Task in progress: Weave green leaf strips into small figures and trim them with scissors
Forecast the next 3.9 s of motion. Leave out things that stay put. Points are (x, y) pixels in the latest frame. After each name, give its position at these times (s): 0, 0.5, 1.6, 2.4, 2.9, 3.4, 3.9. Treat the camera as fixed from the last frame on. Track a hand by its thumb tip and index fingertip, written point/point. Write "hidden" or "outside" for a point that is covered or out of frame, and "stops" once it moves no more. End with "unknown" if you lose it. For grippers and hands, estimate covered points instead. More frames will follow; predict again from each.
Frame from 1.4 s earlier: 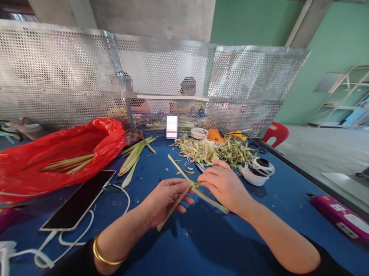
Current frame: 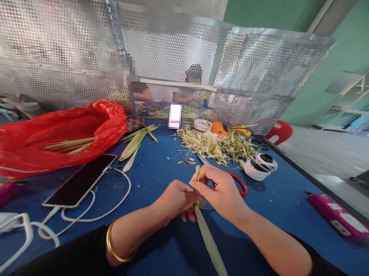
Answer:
woven green leaf strip figure: (197, 199) (183, 180) (184, 170) (193, 177) (184, 170) (191, 175) (193, 174)
left hand: (206, 193)/(204, 207) (189, 170)/(191, 179) (191, 171)/(191, 173) (196, 177)/(200, 176) (189, 170)/(189, 167) (195, 180)/(198, 180) (199, 180)/(198, 174)
right hand: (194, 181)/(201, 190) (191, 196)/(181, 191) (189, 191)/(179, 186) (199, 173)/(198, 178) (196, 175)/(196, 178) (199, 175)/(196, 177) (197, 174)/(199, 179)

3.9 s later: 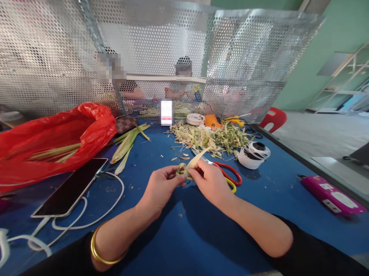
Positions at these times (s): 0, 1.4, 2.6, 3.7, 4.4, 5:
woven green leaf strip figure: (184, 171) (183, 171) (194, 189) (181, 176) (174, 172) (176, 164)
left hand: (190, 176)/(189, 170) (183, 174)/(179, 172) (197, 198)/(199, 202) (188, 171)/(186, 178) (182, 165)/(179, 178) (185, 166)/(187, 173)
right hand: (190, 170)/(192, 175) (195, 175)/(203, 185) (199, 155)/(198, 163) (197, 164)/(190, 164) (169, 192)/(170, 202) (174, 181)/(170, 189)

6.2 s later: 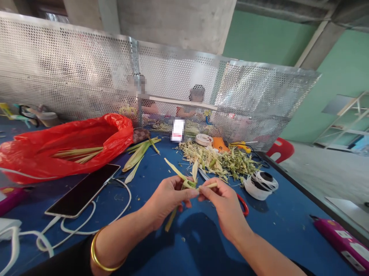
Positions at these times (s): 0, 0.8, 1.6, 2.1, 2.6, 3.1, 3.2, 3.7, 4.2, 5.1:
woven green leaf strip figure: (190, 185) (188, 184) (192, 188) (193, 191) (193, 194) (194, 195) (194, 194) (196, 201) (195, 201) (189, 181)
left hand: (201, 192)/(197, 186) (194, 183)/(188, 187) (198, 190)/(197, 191) (199, 196)/(194, 193) (199, 188)/(199, 204) (201, 192)/(201, 202) (200, 192)/(201, 201) (202, 199)/(203, 206) (202, 202)/(203, 206) (188, 178)/(191, 176)
right hand: (200, 185)/(203, 190) (201, 189)/(203, 196) (199, 185)/(197, 187) (199, 190)/(197, 191) (199, 196)/(196, 198) (204, 195)/(196, 198) (202, 195)/(197, 197) (199, 200)/(200, 202) (198, 201)/(200, 202) (188, 206)/(189, 207)

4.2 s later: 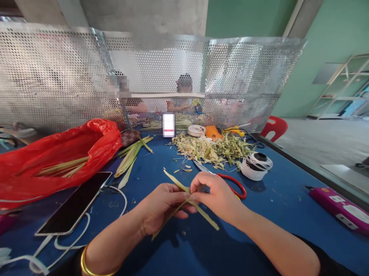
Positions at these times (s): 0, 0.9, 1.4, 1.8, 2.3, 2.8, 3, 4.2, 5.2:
woven green leaf strip figure: (189, 195) (180, 177) (183, 180) (181, 179) (177, 179) (184, 180) (183, 181) (183, 184) (191, 197)
left hand: (195, 196)/(198, 199) (179, 174)/(183, 171) (188, 182)/(188, 182) (183, 177)/(185, 179) (186, 181)/(182, 176) (189, 182)/(188, 176) (191, 184)/(188, 179) (188, 182)/(189, 180) (194, 188)/(198, 201)
right hand: (192, 195)/(194, 196) (181, 202)/(183, 203) (185, 198)/(187, 209) (185, 201)/(184, 211) (191, 192)/(192, 185) (194, 184)/(194, 192) (193, 188)/(195, 199) (192, 181)/(194, 189) (195, 176)/(200, 185)

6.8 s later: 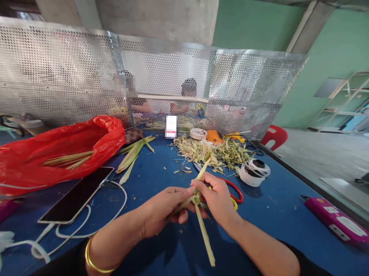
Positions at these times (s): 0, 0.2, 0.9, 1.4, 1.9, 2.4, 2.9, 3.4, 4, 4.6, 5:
woven green leaf strip figure: (195, 198) (195, 199) (196, 213) (184, 185) (184, 189) (185, 191) (185, 192) (185, 192) (183, 187) (187, 187) (190, 191)
left hand: (198, 188)/(204, 205) (199, 191)/(204, 206) (205, 209)/(203, 221) (187, 180)/(185, 186) (188, 178)/(184, 188) (190, 183)/(185, 189) (189, 183)/(185, 189) (189, 185)/(188, 191) (192, 186)/(191, 185) (189, 185)/(193, 182) (190, 190)/(192, 188)
right hand: (192, 181)/(197, 190) (189, 183)/(194, 192) (187, 189)/(194, 199) (191, 186)/(192, 189) (190, 190)/(193, 196) (189, 190)/(190, 193) (188, 192)/(190, 195) (187, 191)/(189, 194) (189, 187)/(190, 193) (193, 184)/(192, 190) (193, 185)/(191, 192)

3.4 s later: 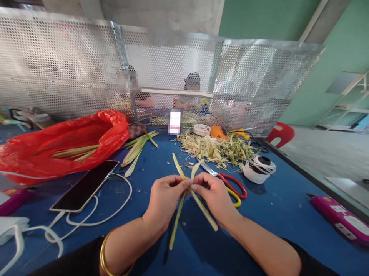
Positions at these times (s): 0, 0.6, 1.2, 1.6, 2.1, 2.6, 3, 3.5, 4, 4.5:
woven green leaf strip figure: (189, 186) (187, 181) (191, 181) (194, 186) (196, 187) (198, 189) (188, 171) (190, 179) (188, 175) (187, 177)
left hand: (193, 180)/(192, 186) (196, 181)/(195, 180) (193, 179)/(197, 177) (194, 184)/(196, 183) (197, 187)/(201, 188) (198, 187)/(202, 190) (188, 175)/(190, 171) (194, 179)/(193, 178) (191, 174)/(191, 176) (193, 180)/(191, 178)
right hand: (191, 185)/(193, 188) (192, 182)/(194, 188) (197, 179)/(196, 185) (197, 180)/(194, 186) (197, 176)/(195, 181) (198, 173)/(196, 181) (200, 174)/(200, 177) (185, 189)/(186, 202) (186, 191)/(189, 201) (199, 179)/(193, 181)

